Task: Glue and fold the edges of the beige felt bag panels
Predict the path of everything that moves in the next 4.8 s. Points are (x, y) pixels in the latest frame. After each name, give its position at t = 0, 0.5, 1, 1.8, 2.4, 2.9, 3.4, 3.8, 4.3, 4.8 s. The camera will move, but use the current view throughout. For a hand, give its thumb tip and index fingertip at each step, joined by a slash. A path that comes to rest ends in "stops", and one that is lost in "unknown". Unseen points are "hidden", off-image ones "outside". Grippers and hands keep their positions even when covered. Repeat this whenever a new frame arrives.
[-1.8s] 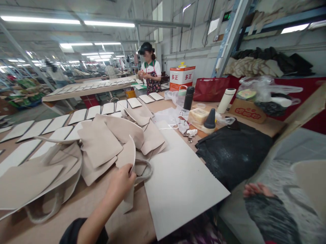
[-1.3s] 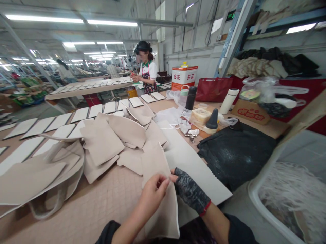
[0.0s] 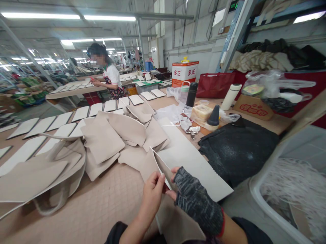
beige felt bag panel: (171, 207) (173, 202) (179, 194) (173, 193) (173, 190) (170, 191) (172, 191) (173, 192) stops
left hand: (166, 174)/(164, 185) (148, 164)/(154, 158) (152, 171)/(156, 174) (169, 172)/(172, 175) (164, 171)/(165, 177) (164, 171)/(165, 178) (168, 172)/(170, 177) (176, 171)/(179, 172) (177, 171)/(181, 171) (182, 170)/(182, 171)
right hand: (167, 188)/(170, 178) (183, 186)/(171, 177) (185, 173)/(179, 175) unknown

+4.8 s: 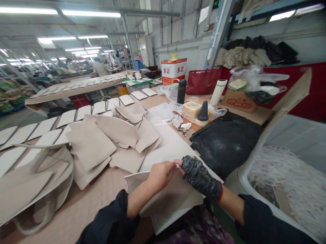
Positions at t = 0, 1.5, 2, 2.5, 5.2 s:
beige felt bag panel: (167, 194) (170, 199) (187, 195) (276, 178) hidden
beige felt bag panel: (120, 131) (120, 131) (120, 131) (115, 129) (162, 194)
left hand: (174, 169)/(175, 170) (155, 176)/(157, 177) (149, 162)/(150, 162) (135, 127)/(131, 131) (136, 165)/(141, 156)
right hand: (181, 167)/(175, 162) (177, 172)/(176, 174) (228, 184)/(223, 177) (243, 170)/(244, 177) (180, 180)/(168, 171)

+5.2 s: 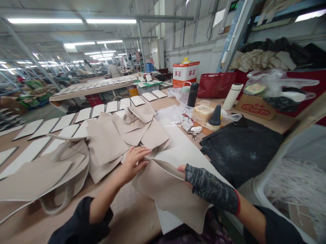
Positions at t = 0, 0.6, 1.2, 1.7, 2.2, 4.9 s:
beige felt bag panel: (171, 193) (174, 190) (174, 190) (174, 189) (174, 190) outside
left hand: (147, 161)/(151, 154) (150, 170)/(154, 170) (161, 172)/(162, 176) (167, 171)/(169, 174) (173, 171)/(176, 171) (147, 148)/(151, 147)
right hand: (189, 181)/(178, 171) (189, 171)/(182, 167) (188, 170)/(182, 169) (188, 170)/(184, 167) (190, 170)/(186, 171) (263, 196)/(262, 195)

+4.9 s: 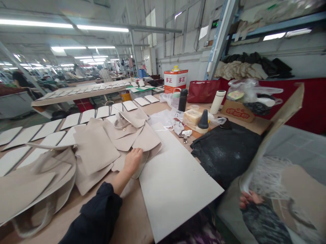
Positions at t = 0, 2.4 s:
beige felt bag panel: (147, 139) (149, 215)
left hand: (140, 154)/(143, 152) (153, 181)/(151, 185)
right hand: (248, 194)/(248, 194) (162, 183)/(161, 185)

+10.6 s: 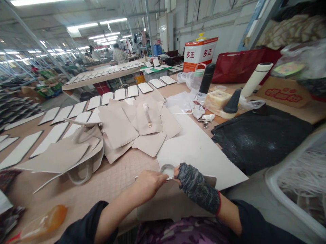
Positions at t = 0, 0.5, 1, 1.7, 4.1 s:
beige felt bag panel with handle and clasp: (148, 117) (148, 117) (148, 117) (148, 117) (151, 148)
left hand: (166, 181)/(165, 182) (173, 179)/(175, 178) (184, 179)/(182, 180) (182, 177)/(178, 180) (133, 136)/(130, 125)

